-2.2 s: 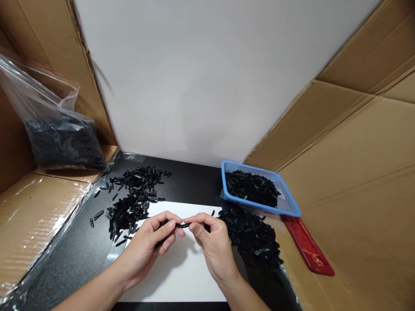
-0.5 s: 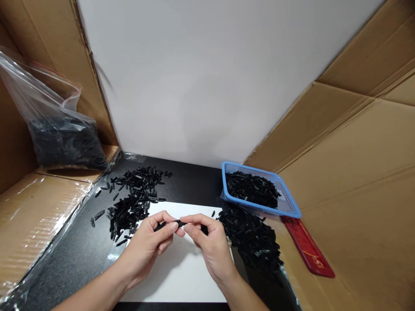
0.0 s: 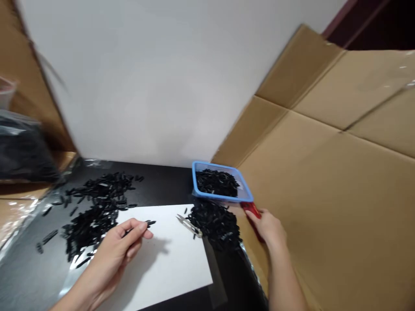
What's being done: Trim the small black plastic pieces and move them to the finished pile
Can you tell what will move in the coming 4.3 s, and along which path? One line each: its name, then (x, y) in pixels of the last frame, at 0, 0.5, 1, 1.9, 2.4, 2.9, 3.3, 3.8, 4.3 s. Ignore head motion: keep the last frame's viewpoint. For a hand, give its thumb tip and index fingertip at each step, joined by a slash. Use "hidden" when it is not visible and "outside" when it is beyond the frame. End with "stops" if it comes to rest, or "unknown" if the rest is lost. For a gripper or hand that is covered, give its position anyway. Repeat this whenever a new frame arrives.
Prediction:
handful of small black plastic pieces: (133, 230) (135, 229) (130, 237) (130, 241) (131, 243) (132, 246) (133, 241) (130, 236) (130, 238)
left hand: (150, 220)/(149, 237) (153, 222)/(152, 238) (151, 227)/(147, 239) (151, 230)/(149, 240) (154, 235)/(151, 242) (157, 237)/(154, 245) (153, 229)/(153, 232) (152, 225)/(148, 231) (152, 229)/(149, 237)
right hand: (249, 209)/(257, 212) (247, 212)/(255, 217) (233, 205)/(236, 206) (162, 226)/(162, 231) (160, 226)/(161, 236) (156, 231)/(157, 235) (161, 227)/(158, 229) (161, 226)/(160, 229) (158, 227)/(157, 233)

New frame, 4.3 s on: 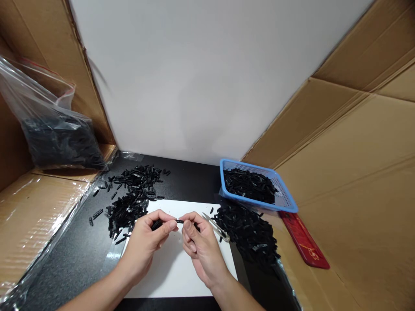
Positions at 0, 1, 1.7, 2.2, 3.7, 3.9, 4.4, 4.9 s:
handful of small black plastic pieces: (158, 225) (161, 234) (169, 231) (168, 229) (164, 229) (161, 226) (163, 228) (162, 225)
left hand: (179, 220)/(175, 227) (172, 214)/(181, 215) (178, 226)/(176, 224) (186, 229)/(184, 223) (177, 213)/(175, 224) (176, 213)/(173, 230) (183, 223)/(177, 233) (180, 216)/(180, 218)

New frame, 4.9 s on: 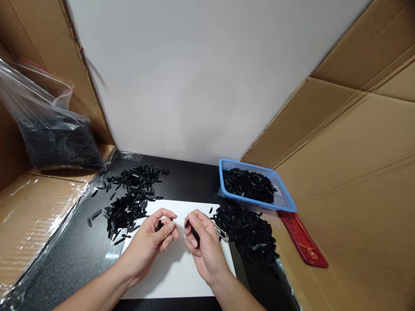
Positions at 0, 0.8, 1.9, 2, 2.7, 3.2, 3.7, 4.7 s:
handful of small black plastic pieces: (160, 225) (162, 228) (162, 231) (163, 237) (164, 233) (165, 240) (169, 232) (168, 242)
bunch of small black plastic pieces: (195, 234) (197, 227) (194, 228) (195, 228) (199, 228) (204, 223) stops
left hand: (178, 217)/(178, 218) (179, 218)/(184, 219) (178, 217)/(183, 217) (177, 216)/(182, 216) (184, 224)/(184, 241) (179, 221)/(182, 229) (183, 232)/(187, 216) (182, 222)/(184, 234)
right hand: (189, 214)/(189, 226) (186, 218)/(189, 229) (181, 219)/(183, 231) (183, 219)/(184, 229) (186, 219)/(193, 232) (190, 217)/(197, 230) (208, 212)/(199, 214) (192, 216)/(184, 218)

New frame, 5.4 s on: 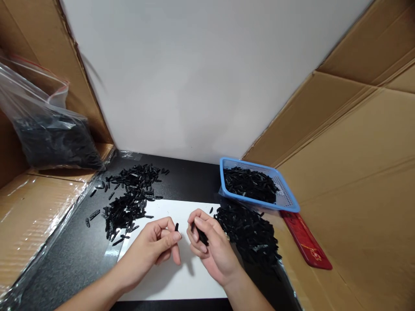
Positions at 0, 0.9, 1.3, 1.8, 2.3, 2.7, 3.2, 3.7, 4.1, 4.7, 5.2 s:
handful of small black plastic pieces: (169, 235) (174, 235) (174, 230) (173, 230) (162, 244) (161, 246) (161, 250) (165, 243) (168, 239) (167, 226) (169, 225)
left hand: (184, 231)/(172, 242) (184, 234)/(185, 226) (185, 231)/(179, 235) (185, 229)/(176, 239) (182, 223)/(181, 233) (182, 223)/(181, 232) (183, 227)/(176, 241) (174, 246)/(180, 228) (177, 221)/(183, 224) (172, 233)/(180, 208) (179, 223)/(186, 213)
right hand: (195, 216)/(191, 225) (191, 218)/(186, 220) (194, 214)/(193, 228) (187, 217)/(184, 230) (185, 222)/(188, 231) (188, 222)/(186, 228) (188, 217)/(189, 231) (189, 219)/(184, 220) (192, 215)/(196, 232) (179, 227)/(170, 218) (185, 220)/(183, 223)

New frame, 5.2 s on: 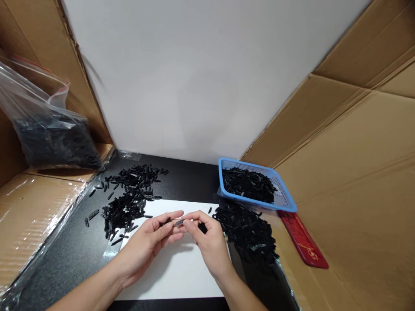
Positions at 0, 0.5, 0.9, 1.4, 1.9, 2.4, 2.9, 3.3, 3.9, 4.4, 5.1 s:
handful of small black plastic pieces: (169, 225) (165, 227) (163, 227) (170, 229) (167, 228) (173, 233) hidden hidden hidden hidden hidden
bunch of small black plastic pieces: (202, 228) (202, 227) (199, 228) (198, 236) (197, 231) (196, 238) (195, 237) (198, 239) (207, 238) (209, 240) (200, 234)
handful of small black plastic pieces: (120, 213) (120, 213) (120, 213) (120, 213) (120, 213) (120, 213) (120, 213) (125, 208) (133, 203) (132, 207) (159, 228)
left hand: (178, 222)/(184, 213) (181, 221)/(181, 232) (181, 226)/(180, 230) (181, 228)/(184, 213) (179, 227)/(185, 219) (184, 234)/(182, 211) (170, 223)/(175, 205) (139, 218)/(142, 202) (146, 200)/(141, 206) (144, 188)/(137, 199) (167, 209)/(165, 224)
right hand: (184, 220)/(182, 223) (184, 221)/(182, 221) (183, 221)/(179, 221) (190, 214)/(191, 229) (183, 221)/(181, 227) (187, 217)/(188, 231) (180, 226)/(183, 230) (190, 222)/(191, 229) (197, 222)/(194, 224) (200, 226)/(200, 228) (193, 216)/(191, 226)

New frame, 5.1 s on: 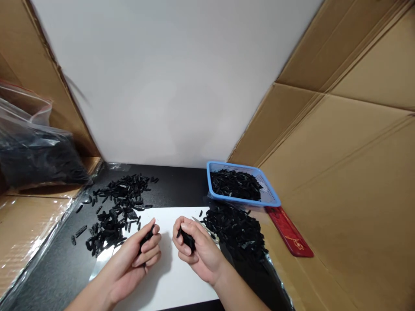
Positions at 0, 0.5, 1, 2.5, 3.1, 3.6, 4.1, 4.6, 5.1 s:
bunch of small black plastic pieces: (187, 239) (228, 177) hidden hidden hidden hidden hidden hidden hidden
left hand: (156, 219)/(154, 234) (158, 227)/(159, 226) (161, 226)/(160, 229) (164, 227)/(169, 228) (166, 231)/(172, 230) (165, 230)/(171, 227) (166, 233)/(170, 223) (168, 233)/(165, 237) (167, 235)/(169, 230)
right hand: (180, 223)/(179, 233) (221, 170)/(225, 175) (157, 238)/(159, 233) (175, 227)/(176, 226) (178, 230)/(177, 233) (179, 222)/(177, 226) (171, 229)/(170, 231) stops

